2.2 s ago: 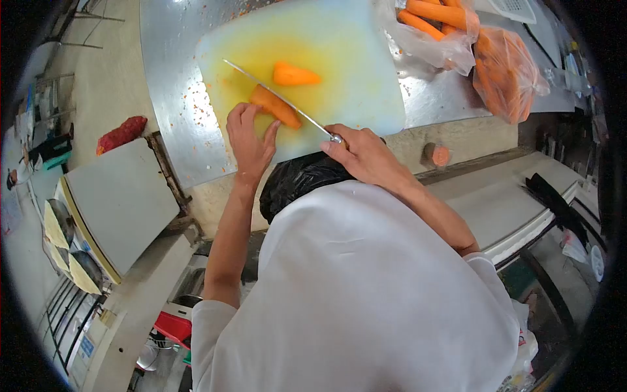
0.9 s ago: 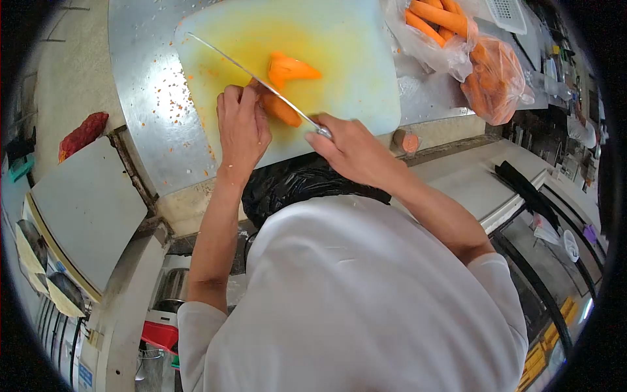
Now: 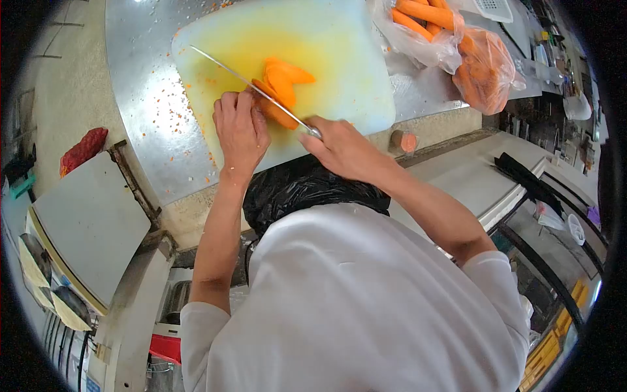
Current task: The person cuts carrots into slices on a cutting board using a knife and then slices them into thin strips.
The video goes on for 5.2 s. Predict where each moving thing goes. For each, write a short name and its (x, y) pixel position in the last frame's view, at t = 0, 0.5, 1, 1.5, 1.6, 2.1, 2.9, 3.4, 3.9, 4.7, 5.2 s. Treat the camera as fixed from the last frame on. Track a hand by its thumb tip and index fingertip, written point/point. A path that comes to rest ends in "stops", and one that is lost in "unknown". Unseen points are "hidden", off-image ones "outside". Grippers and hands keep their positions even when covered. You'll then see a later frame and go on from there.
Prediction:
steel cleaver: (255, 88) (252, 86) (250, 89) (252, 91) (253, 90) (248, 93) (249, 94) (237, 91) (231, 91) (226, 98) (217, 91)
peeled carrot: (273, 106) (272, 102) (274, 98) (274, 98) (275, 99) (272, 97) (273, 96) (271, 96) stops
left hand: (254, 112)/(253, 95) (254, 111)/(252, 95) (252, 110)/(249, 99) (254, 110)/(251, 98) (253, 112)/(251, 100) (250, 110)/(249, 99) (243, 110)/(245, 97) (241, 118)/(244, 107) (241, 114)/(242, 107) (241, 114)/(240, 110) (238, 113)/(236, 110)
right hand: (304, 140)/(312, 137) (299, 140)/(307, 134) (293, 138)/(303, 133) (297, 142)/(302, 130) (298, 146)/(301, 133) (295, 145)/(301, 136) (293, 150)/(302, 143) (281, 141)/(290, 136) (273, 139)/(287, 136) (273, 148)/(288, 146) (260, 135)/(274, 131)

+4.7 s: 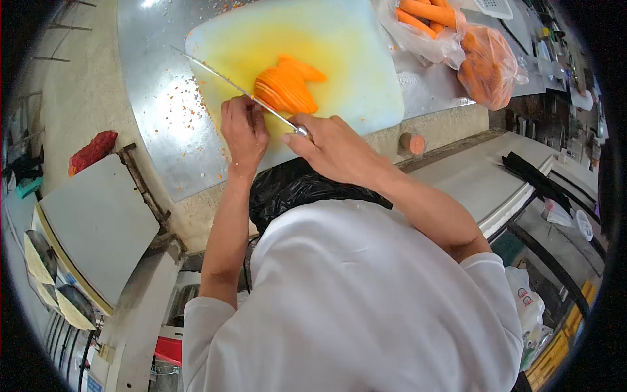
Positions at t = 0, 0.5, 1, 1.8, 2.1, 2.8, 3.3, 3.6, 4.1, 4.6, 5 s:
steel cleaver: (241, 90) (232, 84) (236, 88) (334, 40) (344, 46) (346, 73) (358, 81) (362, 53) (380, 37) (376, 29) (371, 29)
peeled carrot: (284, 90) (282, 87) (282, 89) (297, 89) (307, 87) (304, 80) (305, 80) (306, 79) (344, 46) (385, 43) (385, 43)
left hand: (254, 109)/(253, 105) (251, 109)/(250, 105) (252, 112)/(252, 106) (273, 85)/(260, 74) (310, 66)/(285, 42) (292, 70)/(262, 53) (295, 66)/(274, 52) (298, 69)/(279, 53) (324, 31)/(307, 11) (452, 73)/(450, 60) (461, 64)/(452, 55)
right hand: (287, 138)/(301, 138) (275, 126)/(288, 124) (281, 135)/(296, 133) (363, 105)/(364, 97) (370, 105)/(369, 96) (390, 116)/(384, 116) (407, 121)/(407, 129) (403, 106)/(400, 120) (402, 83)/(393, 99) (399, 80)/(392, 97) (389, 82)/(384, 99)

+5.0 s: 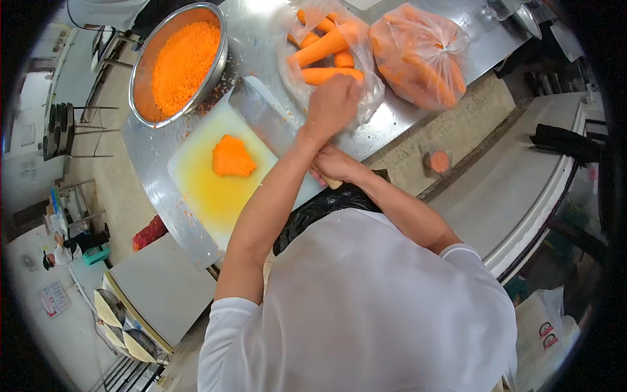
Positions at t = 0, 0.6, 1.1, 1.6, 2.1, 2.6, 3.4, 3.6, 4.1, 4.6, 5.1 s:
steel cleaver: (265, 115) (263, 112) (260, 112) (279, 129) (275, 129) (264, 123) (216, 192) (226, 202) (217, 190) (219, 185) (211, 194)
large peeled carrot: (309, 41) (309, 41) (309, 41) (307, 41) (284, 33) (206, 150) (211, 203) (213, 199) (213, 197) stops
open clear plastic bag of carrots: (329, 61) (321, 67) (319, 70) (318, 76) stops
left hand: (359, 90)/(353, 84) (354, 82)/(350, 77) (327, 60)/(324, 43) (301, 42)/(309, 34) (286, 45)/(277, 28) (191, 147)/(193, 137) (197, 196)/(191, 195) (197, 194)/(194, 192) (197, 192)/(195, 189) (200, 196)/(198, 188) (208, 194)/(204, 184)
right hand: (301, 152)/(308, 167) (303, 147)/(304, 163) (300, 147)/(304, 163) (297, 146)/(303, 164) (298, 148)/(301, 164) (297, 148)/(300, 162) (256, 223)/(266, 212) (251, 229)/(258, 215) (247, 216)/(259, 211) (253, 215)/(265, 209) (244, 229)/(255, 214)

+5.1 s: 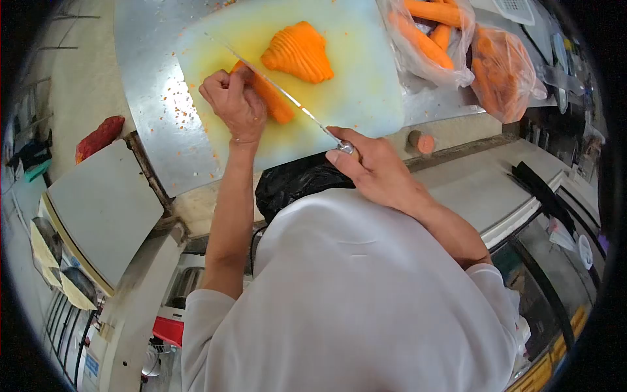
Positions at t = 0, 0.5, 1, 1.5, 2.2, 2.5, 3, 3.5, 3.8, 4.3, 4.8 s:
steel cleaver: (275, 87) (263, 73) (253, 65) (249, 64) (230, 61) (256, 77) (237, 68) (259, 82) (254, 77) (260, 64) (268, 84)
left hand: (243, 88)/(248, 70) (243, 85)/(245, 69) (245, 87)/(249, 71) (246, 89)/(247, 72) (244, 88)/(242, 70) (245, 86)/(242, 68) (242, 86)/(241, 74) (243, 86)/(238, 74) (242, 86)/(239, 73) (245, 71)/(238, 70) (243, 116)/(235, 97)
right hand: (331, 154)/(333, 136) (314, 127)/(320, 120) (309, 122)/(312, 109) (304, 118)/(306, 108) (274, 102)/(289, 104) (316, 131)/(323, 127) (284, 111)/(291, 102) (322, 143)/(329, 138) (304, 124)/(311, 119) (300, 107)/(312, 118) (319, 137)/(322, 130)

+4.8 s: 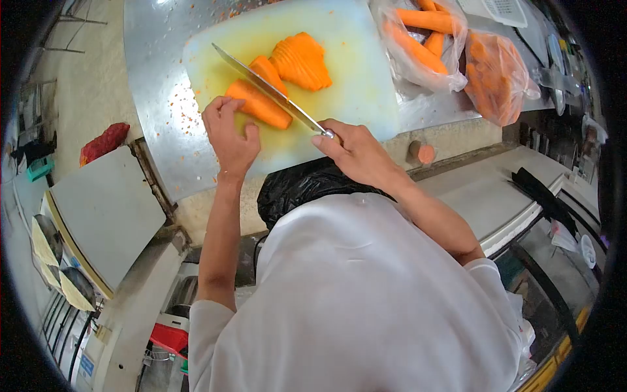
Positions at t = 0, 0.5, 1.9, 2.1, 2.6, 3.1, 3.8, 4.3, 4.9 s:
steel cleaver: (269, 90) (276, 94) (248, 82) (262, 93) (266, 100) (263, 102) (243, 89) (243, 94) (232, 92)
large peeled carrot: (259, 104) (260, 101) (263, 95) (262, 96) (263, 95) (262, 95) stops
left hand: (246, 121)/(239, 102) (248, 119)/(242, 95) (243, 105)/(241, 92) (243, 107)/(244, 94) (242, 109)/(243, 95) (242, 108)/(242, 95) (242, 107)/(241, 94) (238, 113)/(237, 93) (235, 112)/(234, 94)
right hand: (317, 140)/(321, 134) (326, 149)/(328, 142) (294, 133)/(305, 128) (308, 147)/(318, 144) (313, 155)/(322, 152) (310, 156)/(325, 160) (285, 138)/(300, 137) (288, 142)/(301, 137) (278, 139)/(287, 131)

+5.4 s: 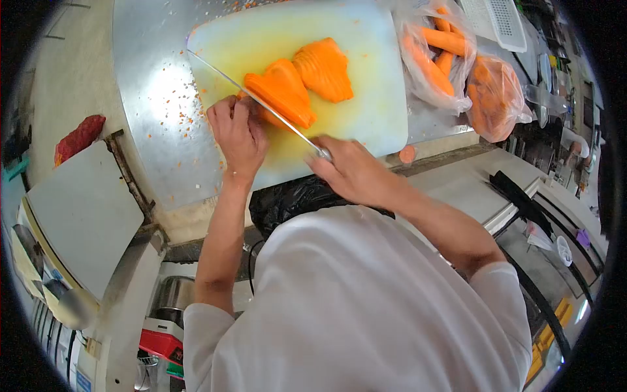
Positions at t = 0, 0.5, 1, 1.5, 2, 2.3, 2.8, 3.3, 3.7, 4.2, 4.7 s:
steel cleaver: (255, 98) (260, 106) (257, 107) (251, 107) (244, 107) (227, 93) (221, 94) (222, 97) (223, 105) (226, 103) (225, 109)
left hand: (248, 118)/(250, 101) (247, 114)/(247, 100) (246, 119)/(246, 104) (244, 117)/(245, 107) (244, 119)/(243, 109) (241, 121)/(241, 113) (239, 123)/(239, 115) stops
right hand: (311, 161)/(316, 150) (318, 164)/(323, 153) (315, 168)/(324, 162) (310, 166)/(314, 151) (302, 162)/(309, 151) (279, 142)/(285, 130) (272, 140)/(284, 132) (274, 145)/(287, 140) (279, 152)/(289, 143) (281, 151)/(292, 142) (284, 156)/(291, 140)

